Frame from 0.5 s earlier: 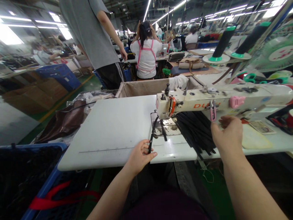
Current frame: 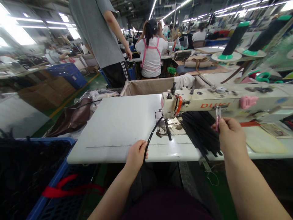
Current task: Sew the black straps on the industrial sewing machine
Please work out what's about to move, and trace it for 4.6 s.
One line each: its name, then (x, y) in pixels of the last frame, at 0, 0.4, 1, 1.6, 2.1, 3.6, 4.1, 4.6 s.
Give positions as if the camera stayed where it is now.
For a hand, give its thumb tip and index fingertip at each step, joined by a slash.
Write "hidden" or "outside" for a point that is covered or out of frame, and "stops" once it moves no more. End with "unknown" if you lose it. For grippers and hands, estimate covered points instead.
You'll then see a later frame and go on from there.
pink thread snips: (218, 119) (176, 146) (155, 148) (158, 149) (156, 147) (168, 142) (161, 150) (157, 149)
long chain of black straps: (149, 139) (148, 140) (150, 141) (149, 142) (149, 142) (159, 143) (148, 142) (151, 144)
left hand: (147, 142)/(147, 148) (143, 145)/(144, 146) (145, 148)/(147, 150) (145, 147)/(145, 149) (145, 149)/(145, 150) (161, 157)/(158, 152) (144, 151)/(145, 148) (151, 155)/(151, 149)
right hand: (217, 117)/(215, 122) (178, 141)/(177, 145) (156, 150)/(157, 152) (159, 150)/(160, 152) (157, 149)/(158, 152) (167, 142)/(167, 147) (161, 150)/(159, 146) (158, 151)/(158, 152)

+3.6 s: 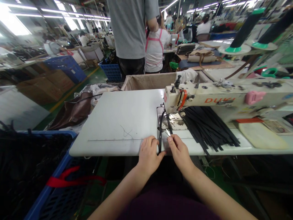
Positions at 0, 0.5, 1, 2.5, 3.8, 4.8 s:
pink thread snips: (170, 136) (162, 144) (159, 143) (158, 148) (161, 146) (166, 146)
long chain of black straps: (160, 137) (150, 136) (153, 138) (155, 139) stops
left hand: (162, 151)/(159, 146) (145, 144)/(147, 142) (153, 148)/(153, 143) (155, 149)/(157, 149) (154, 151)/(157, 148) (156, 153)/(159, 149)
right hand: (169, 137)/(169, 141) (162, 144)/(161, 140) (160, 145)/(160, 146) (162, 150)/(162, 153) (163, 145)/(166, 152) (162, 146)/(164, 150)

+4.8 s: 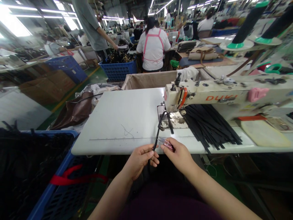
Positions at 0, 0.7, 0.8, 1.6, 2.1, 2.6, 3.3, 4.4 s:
pink thread snips: (166, 144) (162, 145) (164, 146) (167, 147) (169, 147) (163, 144) (164, 145) (218, 108)
long chain of black straps: (157, 139) (160, 138) (160, 139) (160, 140) (160, 141) (153, 139) (155, 139) (165, 139)
left hand: (157, 151)/(159, 148) (163, 156)/(161, 151) (163, 156)/(161, 151) (163, 155)/(159, 150) (164, 155)/(160, 150) (153, 149)/(154, 146) (154, 149)/(157, 149) (156, 149)/(163, 139)
right hand: (162, 145)/(165, 148) (160, 146)/(166, 153) (161, 146)/(166, 153) (161, 145)/(164, 151) (162, 148)/(164, 153) (162, 145)/(164, 150) (163, 144)/(164, 150) (228, 111)/(228, 109)

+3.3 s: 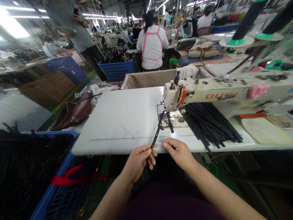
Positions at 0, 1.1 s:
pink thread snips: (164, 144) (218, 106)
long chain of black straps: (155, 139) (165, 138)
left hand: (154, 149)/(157, 149) (156, 149)/(163, 138)
right hand: (163, 143)/(164, 150) (228, 109)/(229, 107)

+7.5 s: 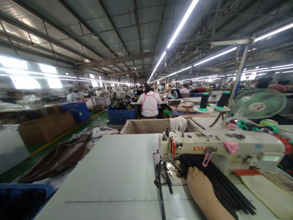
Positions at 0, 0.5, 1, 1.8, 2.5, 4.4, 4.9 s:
bundle of black straps: (195, 168) (196, 193) (192, 215) (202, 217) (199, 215) (188, 211) (187, 210)
right hand: (194, 174)/(191, 174) (185, 183)/(188, 187) outside outside outside (182, 217)/outside (180, 214)/(181, 219)

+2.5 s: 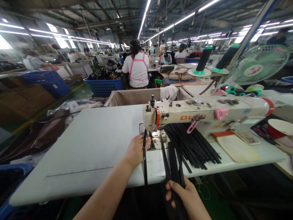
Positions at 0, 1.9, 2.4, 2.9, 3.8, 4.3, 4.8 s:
bundle of black straps: (176, 170) (168, 167) (167, 167) (167, 165) (169, 172) (171, 170) (170, 170)
right hand: (167, 177)/(169, 181) (162, 174)/(162, 173) (160, 172)/(161, 172) (160, 171)/(162, 173) (166, 180)/(163, 182) (165, 179)/(166, 185) (164, 176)/(164, 179)

